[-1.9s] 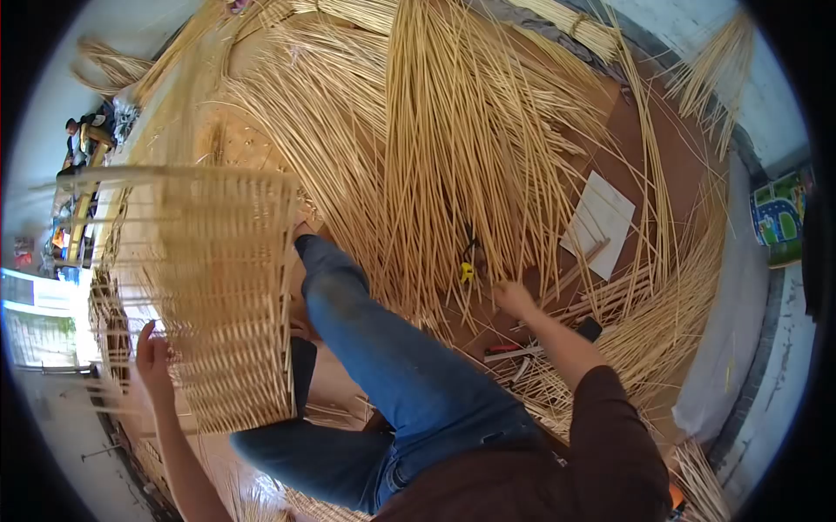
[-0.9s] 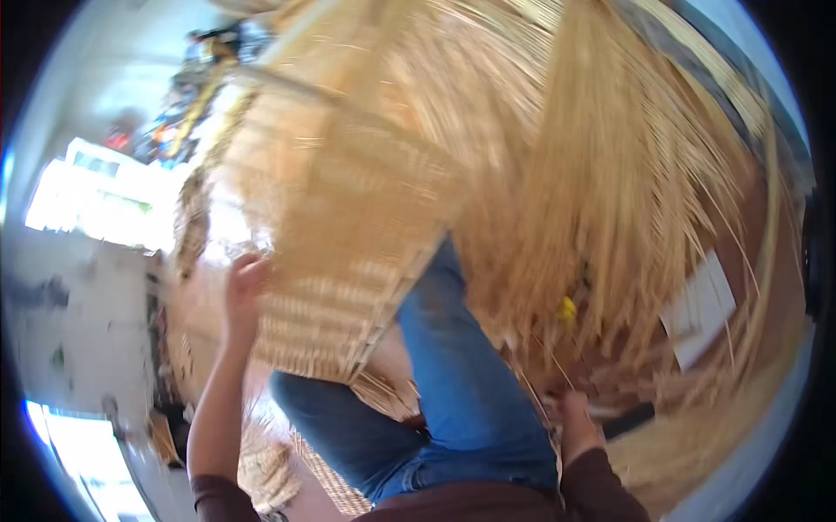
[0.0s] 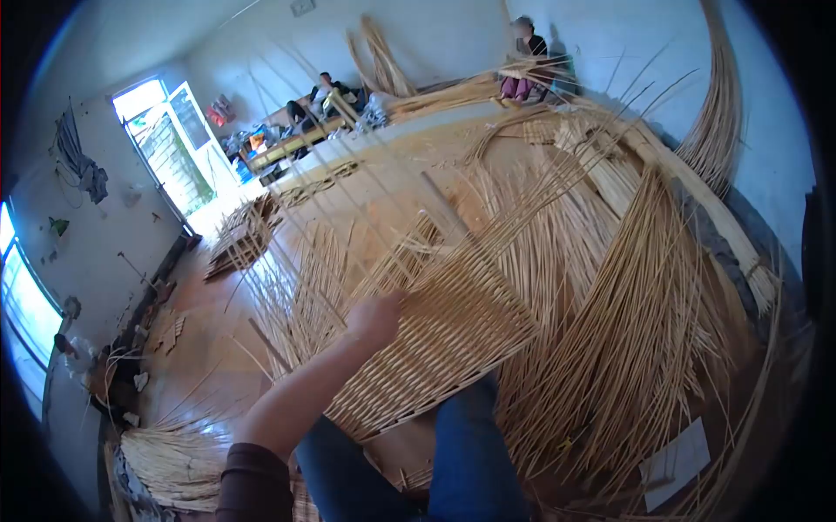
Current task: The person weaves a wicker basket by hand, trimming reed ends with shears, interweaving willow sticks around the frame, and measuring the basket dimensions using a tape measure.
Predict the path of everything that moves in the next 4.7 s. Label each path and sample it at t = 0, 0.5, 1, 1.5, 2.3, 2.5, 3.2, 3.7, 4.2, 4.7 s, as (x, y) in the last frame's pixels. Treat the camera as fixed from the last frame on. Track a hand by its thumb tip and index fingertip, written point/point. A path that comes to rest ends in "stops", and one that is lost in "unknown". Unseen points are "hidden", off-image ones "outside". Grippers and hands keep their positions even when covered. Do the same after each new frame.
woven wicker basket: (431, 333) (438, 336) (438, 339) (434, 341) (428, 337) (425, 336) (415, 348) (419, 329) (423, 329) (409, 337)
red and white handled pruning shears: hidden hidden (549, 445) (493, 379) (437, 313) (422, 333) (406, 373) (393, 349) (392, 335) (372, 362)
bunch of thin reed offcuts: hidden hidden hidden hidden (400, 266) (382, 268) (345, 315) (321, 348) (292, 354) (258, 374)
left hand: (398, 307)/(397, 296) (446, 265)/(441, 238) (448, 259)/(442, 257) (432, 263)/(431, 257) (406, 271)/(407, 270) (386, 271)/(389, 268) (404, 300)/(396, 295) (314, 331)/(323, 330) (305, 341)/(316, 340) (274, 369)/(283, 368)
right hand: (548, 481)/(545, 479) (544, 483)/(545, 483) (559, 461)/(566, 451) (493, 407)/(490, 404) (455, 327)/(443, 342) (443, 343)/(430, 357) (435, 358)/(428, 371) (425, 368)/(414, 377) (417, 353)/(416, 366) (400, 379)/(397, 394)

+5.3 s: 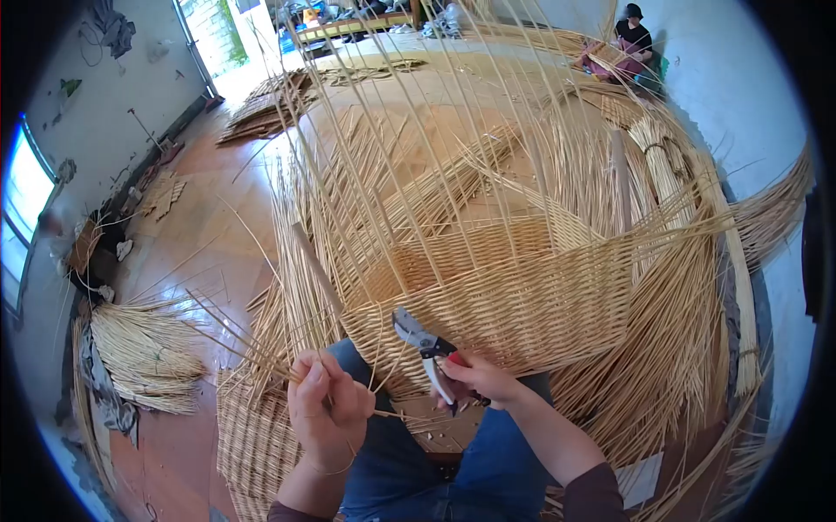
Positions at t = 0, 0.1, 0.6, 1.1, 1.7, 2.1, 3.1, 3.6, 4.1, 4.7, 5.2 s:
woven wicker basket: (486, 298) (486, 298) (486, 298) (486, 298) (503, 296) (505, 299) (505, 299) (526, 295) (527, 287) (522, 296) (520, 293)
red and white handled pruning shears: (434, 348) (419, 348) (390, 355) (379, 343) (442, 387) (484, 369) (585, 429) (587, 413) (533, 421) (484, 398) (475, 357)
bunch of thin reed offcuts: (286, 371) (274, 369) (298, 430) (306, 393) (362, 284) (514, 257) (315, 421) hidden hidden hidden hidden
left hand: (310, 364)/(328, 372) (294, 365)/(313, 374) (317, 420)/(318, 418) (332, 381)/(323, 352) (398, 289)/(401, 310) (539, 278)/(509, 272) (316, 432)/(308, 418) (453, 367)/(419, 319) (492, 353)/(462, 314) (458, 327)/(457, 316) (436, 331)/(440, 318)
right hand: (443, 362)/(434, 375) (431, 360)/(422, 373) (402, 362)/(395, 374) (391, 343)/(385, 355) (441, 393)/(435, 403) (485, 378)/(459, 389) (588, 423)/(582, 422) (578, 421)/(589, 408) (514, 442)/(515, 431) (477, 424)/(482, 404) (471, 380)/(475, 368)

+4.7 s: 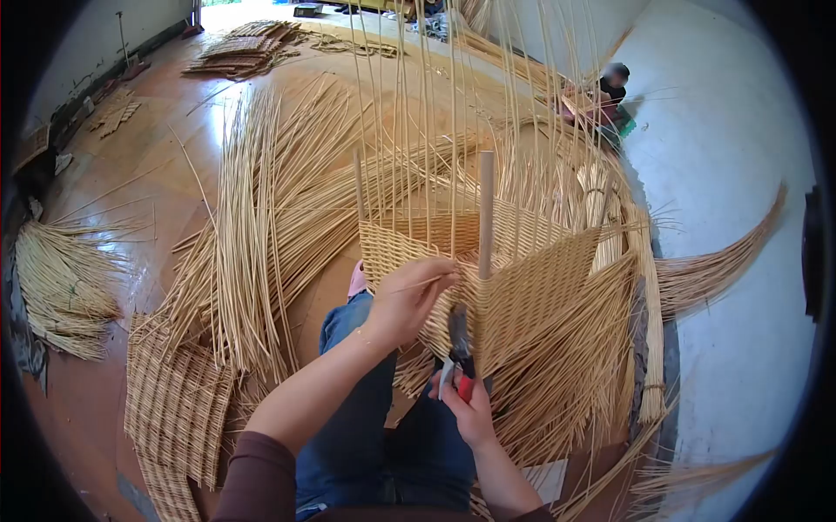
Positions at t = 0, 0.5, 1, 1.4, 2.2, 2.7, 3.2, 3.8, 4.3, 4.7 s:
woven wicker basket: (473, 281) (471, 278) (481, 272) (480, 272) (480, 274) (482, 277) (466, 269) (419, 279) (458, 271) (484, 262)
red and white handled pruning shears: (458, 356) (453, 319) (467, 367) (465, 343) (456, 392) (446, 392) (511, 401) (488, 427) stops
left hand: (450, 281)/(450, 272) (426, 284)/(430, 273) (463, 271)/(478, 254) (461, 276)/(480, 261) (466, 270)/(472, 261) (478, 289)/(478, 274) (385, 243)/(386, 234) (295, 234)/(293, 218) (413, 258)/(425, 241) (553, 300)/(559, 288)
right hand: (443, 385)/(446, 367) (441, 341)/(443, 331) (477, 388)/(458, 377) (493, 367)/(463, 354) (490, 405)/(465, 404) (489, 404)/(460, 403) (542, 400)/(528, 393) (595, 304)/(590, 290) (594, 318)/(581, 310) (577, 341)/(574, 333)

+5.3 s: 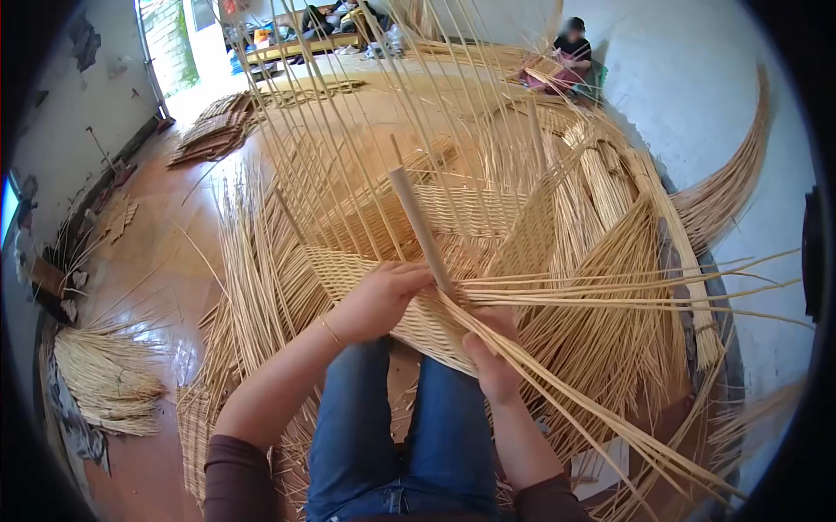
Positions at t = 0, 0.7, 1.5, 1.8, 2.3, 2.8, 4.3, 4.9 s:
woven wicker basket: (431, 271) (404, 257) (396, 256) (400, 270) (390, 277) (386, 273) (390, 276) (385, 258)
left hand: (418, 288)/(437, 276) (404, 283)/(419, 268) (342, 238)/(331, 193) (356, 191)/(306, 224) (424, 310)/(428, 295) (428, 321)/(420, 290) (413, 267)/(397, 238) (260, 268)/(256, 266)
right hand: (469, 334)/(475, 315) (539, 238)/(501, 223) (484, 290)/(458, 285) (481, 288)/(459, 281) (458, 337)/(461, 326) (474, 306)/(471, 305) (451, 296)/(460, 269) (305, 351)/(308, 312)

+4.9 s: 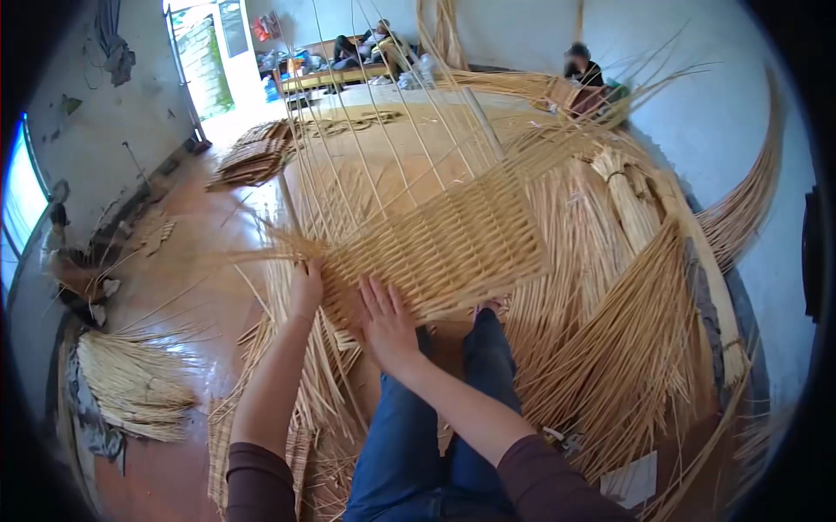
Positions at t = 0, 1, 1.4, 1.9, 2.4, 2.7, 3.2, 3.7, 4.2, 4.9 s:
woven wicker basket: (431, 248) (442, 254) (438, 255) (430, 250) (426, 257) (432, 255) (437, 257) (443, 260) (444, 254) (455, 256)
left hand: (314, 256)/(308, 258) (401, 249)/(386, 255) (403, 255)/(393, 260) (406, 259)/(393, 267) (439, 248)/(436, 252) (459, 248)/(456, 260) (506, 248)/(497, 248) (513, 257)/(501, 265) (530, 197)/(528, 220) (289, 206)/(310, 209)
right hand: (353, 329)/(360, 290) (459, 247)/(470, 221) (460, 260)/(463, 230) (420, 176)/(420, 145) (500, 245)/(517, 216) (483, 188)/(487, 164) (547, 253)/(563, 236) (537, 266)/(542, 267) (538, 266)/(545, 271) (543, 267)/(543, 253)

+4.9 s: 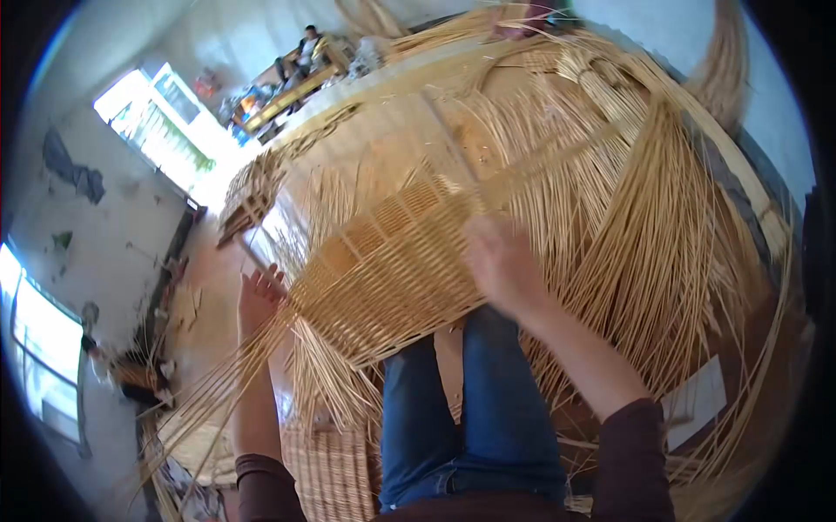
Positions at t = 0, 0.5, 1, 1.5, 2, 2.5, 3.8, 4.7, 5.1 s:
woven wicker basket: (389, 268) (404, 241) (442, 240) (408, 259) (409, 259) (389, 260) (442, 254) (420, 245) (397, 259)
left hand: (244, 277)/(265, 270) (257, 243)/(263, 253) (356, 152)/(370, 167) (375, 212)/(400, 202) (386, 168)/(399, 188) (365, 218)/(384, 212) (444, 264)/(447, 281) (382, 298)/(390, 306) (325, 290)/(326, 284)
right hand: (475, 253)/(472, 236) (481, 399)/(480, 382) (442, 306)/(477, 276) (469, 333)/(487, 296) (470, 189)/(467, 194) (446, 185)/(455, 201) (498, 290)/(471, 290) (422, 274)/(434, 289) (398, 276)/(407, 296)

